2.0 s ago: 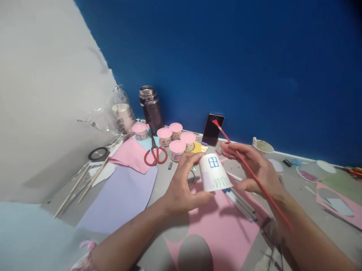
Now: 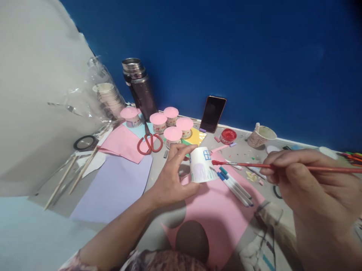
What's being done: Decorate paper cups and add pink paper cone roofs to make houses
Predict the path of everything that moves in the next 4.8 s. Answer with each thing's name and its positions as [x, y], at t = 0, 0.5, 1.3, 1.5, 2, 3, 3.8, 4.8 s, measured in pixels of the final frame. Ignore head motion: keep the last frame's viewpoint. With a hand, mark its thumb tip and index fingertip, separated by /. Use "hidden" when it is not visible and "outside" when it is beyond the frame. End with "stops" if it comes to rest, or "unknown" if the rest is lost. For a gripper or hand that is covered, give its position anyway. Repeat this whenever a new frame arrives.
white paper cup with house drawings: [201, 165] [204, 167] [205, 168] [204, 167] [206, 169] stops
long red paintbrush: [283, 167] [281, 169] [282, 169] [284, 169] [284, 168] [283, 169] [290, 169] [290, 171]
left hand: [198, 181]/[200, 149] [199, 185]/[202, 149] [199, 186]/[202, 150] [200, 186]/[203, 150] [201, 188]/[203, 151] stops
right hand: [283, 163]/[276, 164] [276, 168]/[269, 166] [279, 167]/[273, 167] [280, 167]/[274, 166] [280, 166]/[272, 166] [276, 166]/[269, 166] [287, 167]/[281, 167] [286, 168]/[279, 168]

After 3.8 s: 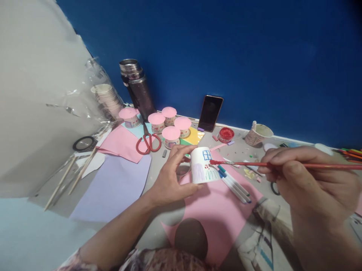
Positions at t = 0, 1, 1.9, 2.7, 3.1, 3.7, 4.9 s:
long red paintbrush: [282, 165] [282, 167] [283, 166] [284, 169] [287, 167] [289, 166] [296, 167]
right hand: [279, 163]/[273, 162] [278, 164]/[271, 164] [280, 163]/[273, 164] [281, 164]/[275, 165] [283, 164]/[278, 165] [285, 163]/[278, 163] [291, 162]/[285, 164]

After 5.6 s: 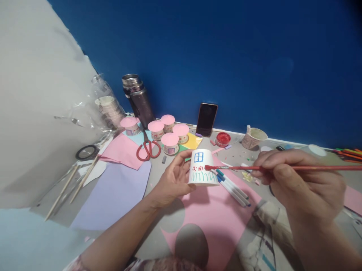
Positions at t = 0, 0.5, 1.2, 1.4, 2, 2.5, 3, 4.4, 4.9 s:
long red paintbrush: [276, 168] [279, 166] [278, 167] [280, 167] [278, 168] [280, 166] [278, 168] [284, 167] [284, 167]
right hand: [272, 165]/[264, 165] [276, 163]/[268, 165] [275, 164]/[268, 166] [277, 164]/[270, 166] [276, 164]/[270, 165] [280, 163]/[275, 164] [276, 164]/[270, 165] [282, 163]/[274, 165] [280, 163]/[275, 166]

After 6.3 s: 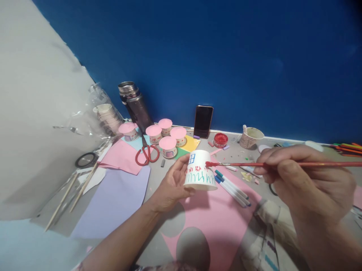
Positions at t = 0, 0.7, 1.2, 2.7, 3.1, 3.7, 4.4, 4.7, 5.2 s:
white paper cup with house drawings: [200, 170] [199, 170] [199, 170] [198, 170] [198, 170] [199, 172] [207, 173] [200, 167] [195, 172]
long red paintbrush: [277, 164] [277, 165] [277, 164] hidden hidden [230, 187] [226, 176] [289, 149] [255, 174]
left hand: [199, 193]/[193, 156] [199, 193]/[193, 155] [200, 193]/[193, 156] [198, 194]/[192, 156] [197, 194]/[192, 155] [199, 197]/[194, 156] [197, 188]/[204, 154] [192, 182]/[197, 156] [191, 187]/[196, 159]

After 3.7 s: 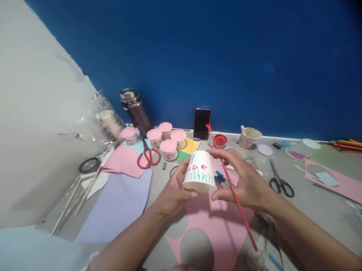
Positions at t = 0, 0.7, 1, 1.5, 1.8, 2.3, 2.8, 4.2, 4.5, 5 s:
white paper cup with house drawings: [200, 172] [208, 173] [201, 168] [196, 173] [197, 174] [199, 176] [200, 178] [201, 174] stops
long red paintbrush: [231, 184] [227, 175] [283, 146] [254, 172] [253, 173] [259, 175] [259, 175] [262, 177] [268, 171] [272, 171]
left hand: [201, 196]/[195, 157] [199, 187]/[204, 155] [194, 182]/[198, 157] [193, 187]/[197, 160] [193, 189]/[198, 162] [194, 191]/[199, 163] [195, 193]/[200, 164] [203, 190]/[197, 162] stops
right hand: [208, 196]/[210, 152] [216, 186]/[209, 157] [263, 145]/[247, 141] [243, 172]/[236, 171] [241, 174]/[234, 173] [244, 174]/[235, 175] [244, 175]/[236, 176] [248, 175]/[241, 176] [257, 168]/[250, 169] [257, 170]/[250, 170]

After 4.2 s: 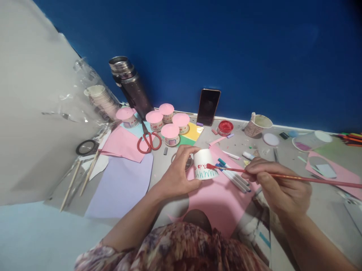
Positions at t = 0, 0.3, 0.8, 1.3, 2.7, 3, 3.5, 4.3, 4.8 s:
long red paintbrush: [276, 175] [283, 169] [287, 169] [290, 172] [294, 171] [291, 175] [297, 172] [291, 166] [290, 166]
right hand: [259, 172]/[251, 172] [270, 165]/[261, 165] [270, 166]/[260, 166] [271, 170]/[262, 169] [275, 168]/[265, 167] [269, 171]/[261, 171] [282, 169]/[271, 167] [268, 161]/[264, 164] [267, 161]/[262, 165]

